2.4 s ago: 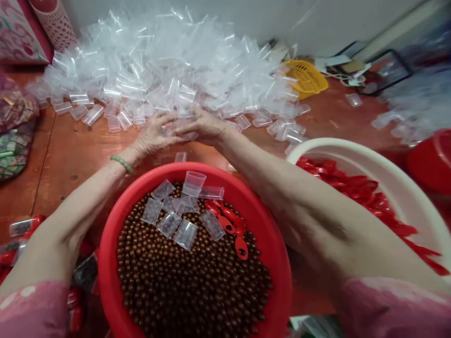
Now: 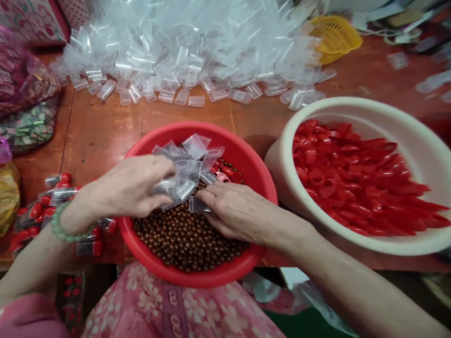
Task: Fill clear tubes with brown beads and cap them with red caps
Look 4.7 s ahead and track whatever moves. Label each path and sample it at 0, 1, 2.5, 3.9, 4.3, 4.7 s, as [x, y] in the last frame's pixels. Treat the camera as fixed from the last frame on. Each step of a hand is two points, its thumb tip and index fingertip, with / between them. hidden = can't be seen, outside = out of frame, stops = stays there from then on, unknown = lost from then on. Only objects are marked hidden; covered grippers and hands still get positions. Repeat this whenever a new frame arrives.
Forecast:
clear plastic tube: hidden [193, 231] [171, 211] [165, 198] [172, 196] [173, 197]
clear plastic tube: hidden [205, 194] [194, 223] [196, 233] stops
red flip cap: [235, 193] [235, 193] [235, 193] [232, 183] [184, 170] [179, 183]
left hand: [168, 195]/[169, 181] [193, 251]/[200, 232] [171, 219]/[179, 202] [172, 204]/[183, 193] [181, 205]/[193, 194] [178, 203]/[190, 195]
right hand: [208, 209]/[203, 207] [200, 200]/[206, 193] [185, 214]/[190, 222] [224, 195]/[240, 177] [191, 186]/[193, 180] [190, 194]/[182, 192]

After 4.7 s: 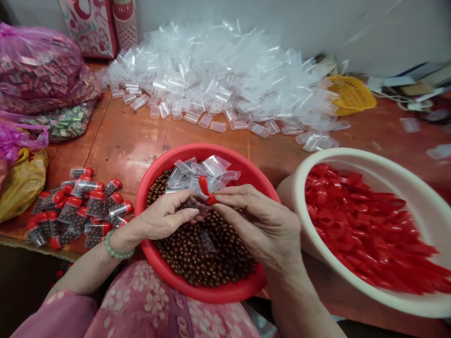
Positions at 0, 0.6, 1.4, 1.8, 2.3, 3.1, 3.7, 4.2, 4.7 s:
clear plastic tube: [197, 207] [189, 206] [187, 206] [187, 208] [181, 203] [179, 200] [174, 205] [176, 221] [77, 202]
red flip cap: [208, 194] [192, 189] [185, 189] [186, 189] [183, 190] [183, 185] [180, 191] [179, 205] [92, 202]
left hand: [202, 213]/[213, 208] [199, 213]/[214, 201] [200, 204]/[196, 208] [201, 205]/[200, 210] [193, 197]/[193, 208] [185, 190]/[191, 199] [176, 175]/[186, 199] [175, 197]/[171, 214] [84, 201]/[96, 204]
right hand: [215, 207]/[210, 203] [197, 200]/[193, 198] [178, 215]/[183, 189] [182, 214]/[184, 190] [178, 231]/[183, 173] [169, 216]/[177, 179] [168, 209]/[173, 184] [164, 223]/[169, 203] [192, 206]/[190, 189]

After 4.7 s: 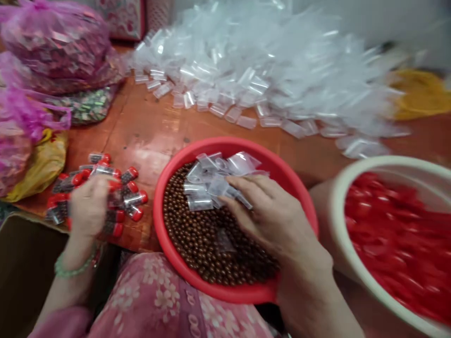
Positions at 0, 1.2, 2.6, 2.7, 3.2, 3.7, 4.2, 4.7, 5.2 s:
clear plastic tube: [225, 242] [225, 240] [218, 195] [218, 194] [214, 192] [220, 202] [217, 200] [218, 197] [212, 194]
red flip cap: hidden [276, 194] [266, 192] [271, 190] [234, 206] [237, 202] [265, 189] [243, 188] [242, 192]
left hand: [108, 183]/[118, 187] [208, 211]/[215, 204] [228, 205]/[225, 195] [227, 204]/[225, 194] [227, 202]/[221, 192] [222, 209]/[229, 199] [227, 208]/[229, 201] [237, 208]/[232, 208] [222, 205]/[226, 202]
right hand: [219, 200]/[220, 182] [222, 256]/[207, 231] [269, 200]/[270, 199] [272, 203]/[270, 198] [230, 212]/[229, 193] [226, 208]/[217, 190] [252, 197]/[259, 187] [244, 190]/[245, 178] [240, 197]/[238, 188]

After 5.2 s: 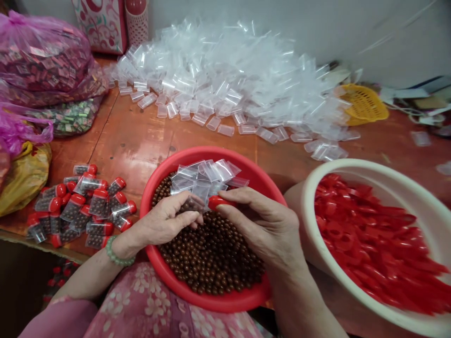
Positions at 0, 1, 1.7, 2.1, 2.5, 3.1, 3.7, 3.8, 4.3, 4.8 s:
clear plastic tube: [193, 206] [194, 209] [188, 213] [186, 224] [175, 232] [80, 186] hidden hidden hidden hidden
clear plastic tube: hidden hidden hidden hidden hidden hidden [222, 206] [223, 208] [206, 229] [184, 224]
red flip cap: [219, 203] [202, 201] [190, 200] [186, 208] [176, 215] [80, 183] hidden hidden hidden hidden
left hand: [203, 215]/[207, 212] [200, 216]/[207, 210] [203, 215]/[207, 211] [200, 217]/[205, 220] [172, 200]/[185, 217] [88, 187]/[91, 181] [187, 214]/[188, 213] [189, 214]/[191, 214] [194, 234]/[205, 223] [173, 236]/[182, 221]
right hand: [219, 207]/[217, 198] [203, 205]/[204, 198] [179, 220]/[188, 195] [178, 228]/[186, 205] [168, 236]/[172, 204] [252, 208]/[242, 201] [220, 214]/[220, 209] [218, 217]/[216, 212] [202, 239]/[206, 228] [195, 231]/[187, 232]

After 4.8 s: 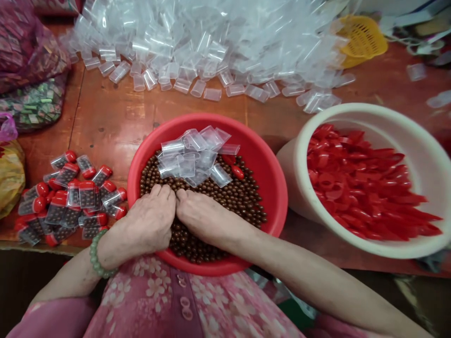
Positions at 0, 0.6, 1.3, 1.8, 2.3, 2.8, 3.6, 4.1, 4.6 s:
clear plastic tube: [175, 204] [181, 204] [183, 205] [178, 198] [182, 198] [174, 194] [179, 193] [177, 194] [175, 186]
red flip cap: [237, 172] [237, 172] [237, 172] [237, 172] [237, 172] [238, 170] [238, 168] [203, 191] [195, 173]
left hand: [166, 217]/[174, 201] [185, 212]/[187, 178] [190, 205]/[201, 195] [191, 205]/[199, 199] [187, 203]/[194, 203] [190, 201]/[197, 193] [193, 200]/[198, 193] [189, 204]/[198, 194] [190, 194]/[196, 173]
right hand: [188, 208]/[180, 210] [187, 210]/[174, 206] [201, 214]/[192, 217] [193, 195]/[180, 188] [177, 206]/[170, 178] [208, 194]/[204, 167] [243, 172]/[243, 172] [213, 197]/[205, 196] [189, 182]/[197, 173]

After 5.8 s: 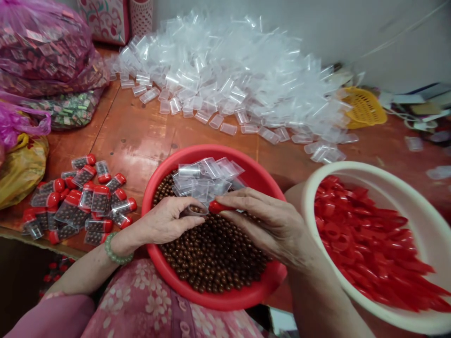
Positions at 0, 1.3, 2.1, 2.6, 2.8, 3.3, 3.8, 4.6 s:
clear plastic tube: [195, 212] [191, 214] [185, 217] [189, 219] [179, 218] [81, 177] hidden hidden
clear plastic tube: hidden hidden hidden hidden hidden [230, 205] [204, 206] [190, 224]
red flip cap: [217, 207] [194, 206] [188, 204] [191, 207] [181, 208] [93, 168] hidden hidden
left hand: [205, 220]/[210, 217] [207, 222]/[203, 222] [187, 181]/[200, 216] [191, 192]/[197, 211] [177, 191]/[188, 208] [89, 177]/[89, 165] [175, 204]/[180, 198] [175, 210]/[186, 197]
right hand: [223, 213]/[213, 205] [192, 226]/[192, 202] [179, 223]/[184, 192] [180, 223]/[186, 195] [183, 224]/[189, 192] [218, 211]/[216, 202] [210, 215]/[206, 206] [187, 238]/[179, 221]

